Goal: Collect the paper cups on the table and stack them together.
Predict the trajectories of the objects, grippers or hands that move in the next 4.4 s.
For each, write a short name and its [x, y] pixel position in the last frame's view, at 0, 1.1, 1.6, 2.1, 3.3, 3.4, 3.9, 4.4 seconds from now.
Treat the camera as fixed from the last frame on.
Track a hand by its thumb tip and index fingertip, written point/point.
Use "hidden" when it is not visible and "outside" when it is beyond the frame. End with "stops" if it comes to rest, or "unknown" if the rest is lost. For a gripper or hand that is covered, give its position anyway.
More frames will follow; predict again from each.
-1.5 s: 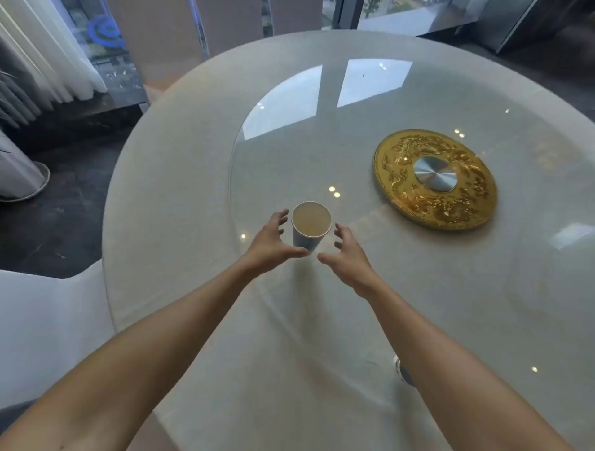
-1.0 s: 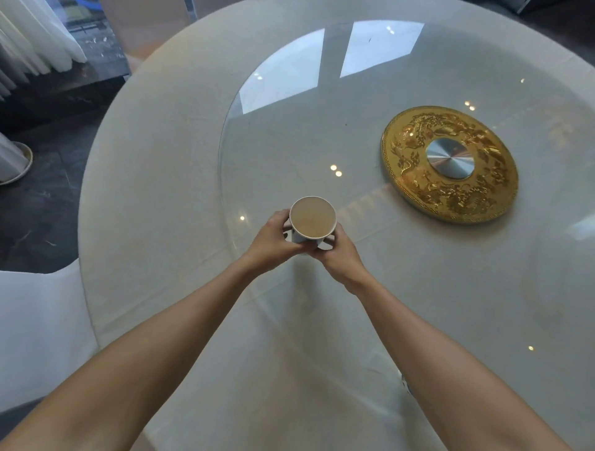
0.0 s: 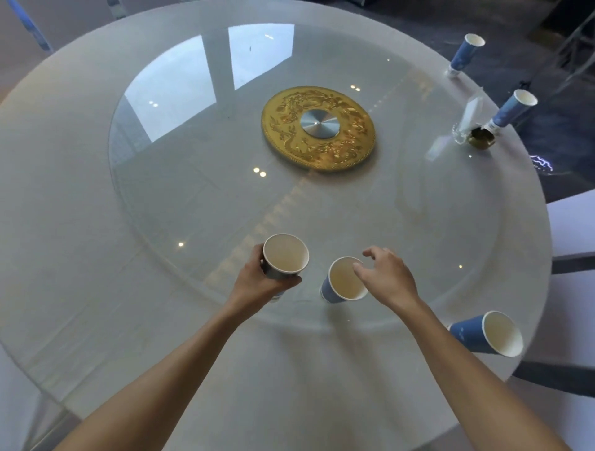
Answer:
blue paper cup: [284, 261] [370, 323] [419, 364] [453, 387] outside outside outside [507, 430]
blue paper cup: [343, 282] [388, 307] [415, 336] [433, 353] outside outside outside [485, 419]
blue paper cup: [487, 335] [487, 335] [487, 335] [485, 335] outside outside outside [501, 414]
left hand: [299, 283]/[280, 251] [380, 349]/[377, 302] [434, 378]/[430, 319] [461, 397]/[453, 343] outside outside outside [521, 441]/[500, 400]
right hand: [358, 266]/[364, 259] [429, 308]/[417, 299] [475, 336]/[466, 337] [515, 349]/[511, 345] outside outside outside [497, 404]/[496, 386]

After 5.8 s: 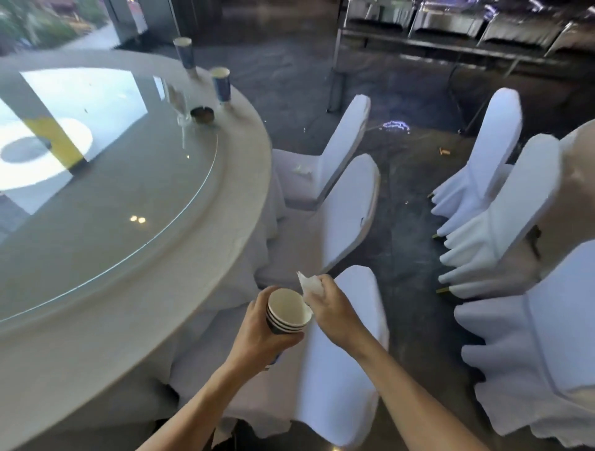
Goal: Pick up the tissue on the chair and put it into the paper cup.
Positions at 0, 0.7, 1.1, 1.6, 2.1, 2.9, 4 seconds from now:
blue paper cup: [281, 327] [395, 299] [387, 201] [369, 144] [367, 104] [324, 112] [304, 153]
blue paper cup: [289, 310] [399, 283] [388, 189] [370, 136] [360, 94] [316, 108] [298, 152]
white tissue: [311, 285] [388, 265] hidden hidden hidden hidden hidden
left hand: [306, 339]/[291, 292] [428, 308]/[389, 260] [413, 203]/[386, 168] [390, 144]/[364, 118] [376, 101]/[349, 89] [330, 108]/[305, 109] [307, 149]/[290, 154]
right hand: [309, 289]/[310, 294] [399, 277]/[391, 269] [388, 189]/[383, 192] [380, 125]/[371, 129] [372, 84]/[358, 76] [329, 107]/[314, 103] [310, 168]/[297, 172]

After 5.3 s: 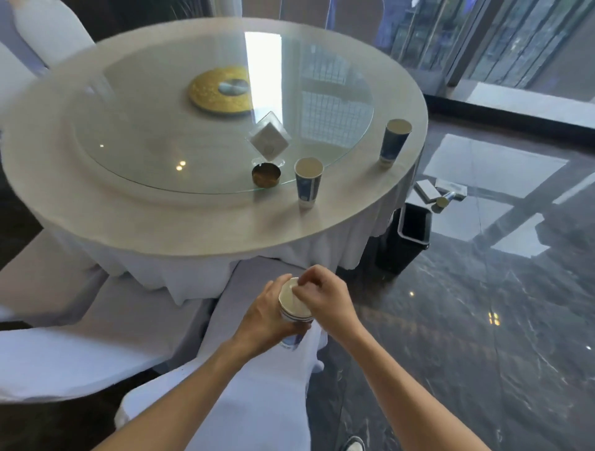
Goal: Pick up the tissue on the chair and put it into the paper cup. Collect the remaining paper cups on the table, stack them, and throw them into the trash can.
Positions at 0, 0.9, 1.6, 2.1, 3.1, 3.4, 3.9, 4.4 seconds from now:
blue paper cup: [293, 327] [357, 280] [332, 185] [324, 147] [346, 109] [356, 119] [379, 112] [387, 95]
blue paper cup: [294, 300] [358, 259] [326, 166] [304, 130] [335, 92] [350, 106] [375, 100] [382, 84]
blue paper cup: [308, 180] [308, 180] [308, 180] [306, 177] [340, 157] [356, 148] [377, 141] [385, 122]
crumpled white tissue: hidden hidden [330, 169] [310, 132] [338, 96] [352, 111] [374, 103] [384, 87]
left hand: [311, 325]/[296, 276] [378, 276]/[345, 238] [347, 176]/[312, 160] [325, 141]/[293, 126] [352, 102]/[325, 94] [369, 109]/[341, 103] [393, 108]/[370, 95] [400, 90]/[369, 86]
right hand: [295, 286]/[297, 282] [366, 261]/[357, 268] [346, 158]/[342, 150] [315, 183]/[313, 165] [347, 148]/[343, 130] [357, 138]/[355, 123] [382, 124]/[379, 113] [404, 136]/[404, 122]

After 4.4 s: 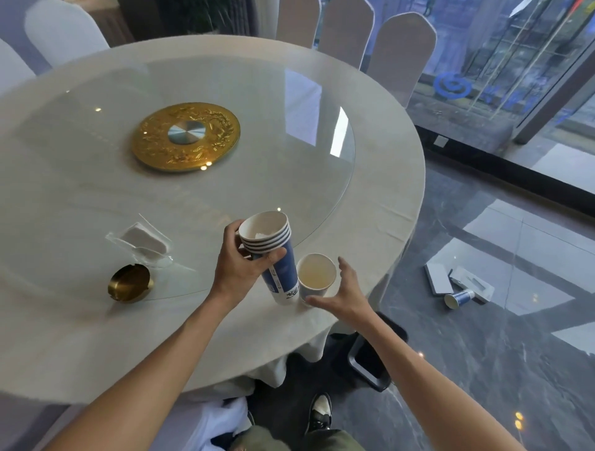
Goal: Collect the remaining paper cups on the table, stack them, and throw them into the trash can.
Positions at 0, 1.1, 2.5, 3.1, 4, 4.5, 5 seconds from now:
blue paper cup: [268, 248] [358, 228] hidden hidden hidden hidden hidden
blue paper cup: [264, 229] [358, 211] [433, 341] [392, 348] [373, 354] stops
blue paper cup: [280, 272] [357, 252] hidden hidden hidden hidden hidden
blue paper cup: [316, 277] [358, 278] hidden hidden hidden hidden hidden
crumpled white tissue: [261, 236] [355, 216] [444, 342] [398, 339] [375, 351] hidden hidden
left hand: [282, 251]/[251, 223] [372, 240]/[351, 202] [436, 336]/[442, 329] [389, 337]/[386, 333] [368, 359]/[366, 354] [417, 341]/[413, 335] [553, 297]/[530, 280]
right hand: [305, 299]/[337, 259] [346, 283]/[366, 257] [458, 363]/[453, 342] [408, 341]/[402, 334] [392, 368]/[388, 373] [456, 362]/[447, 359] [583, 313]/[575, 307]

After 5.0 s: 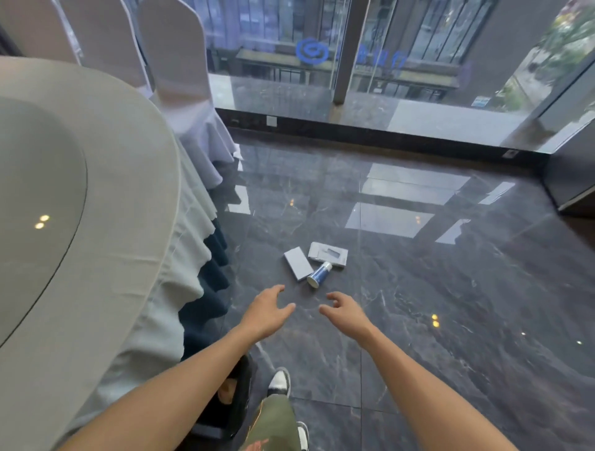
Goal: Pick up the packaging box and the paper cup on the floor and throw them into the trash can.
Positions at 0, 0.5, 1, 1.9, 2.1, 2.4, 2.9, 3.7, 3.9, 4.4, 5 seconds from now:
white power bank packaging box: [328, 254] [328, 254] [328, 254] [328, 254] [328, 251] [328, 250] [310, 242] [304, 254] [305, 256] [310, 258] [309, 253]
blue paper cup: [319, 275] [319, 275] [319, 275] [319, 275] [319, 275] [319, 275] [319, 275] [319, 275] [319, 275] [327, 264] [324, 251]
left hand: [293, 303]/[281, 286] [320, 232]/[308, 217] [320, 216]/[305, 208] [306, 256]/[290, 258] [304, 258]/[289, 260] [300, 257]/[290, 258] [298, 253]/[292, 256] [306, 250]/[300, 251] [306, 251]/[300, 252] [310, 254]/[310, 256] [310, 250]/[309, 250]
right hand: [320, 308]/[325, 297] [338, 226]/[345, 206] [335, 218]/[339, 202] [324, 255]/[326, 247] [324, 259]/[327, 247] [322, 257]/[327, 244] [301, 241]/[313, 238] [319, 250]/[323, 248] [327, 263]/[341, 264] [329, 257]/[336, 258] [323, 249]/[326, 254]

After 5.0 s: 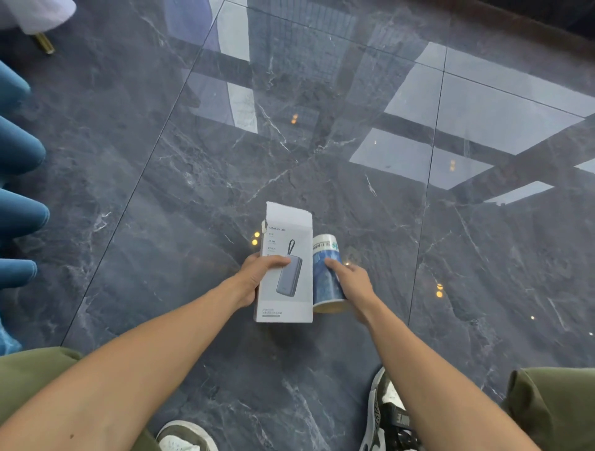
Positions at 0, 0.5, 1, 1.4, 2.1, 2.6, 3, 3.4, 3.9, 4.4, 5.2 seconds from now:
white power bank packaging box: [285, 266] [271, 187] hidden hidden hidden hidden hidden hidden hidden hidden hidden
blue paper cup: [328, 274] hidden hidden hidden hidden hidden hidden hidden outside hidden hidden
left hand: [288, 263]/[287, 258] [273, 207]/[273, 197] unknown
right hand: [326, 263]/[329, 275] [393, 174]/[389, 182] unknown

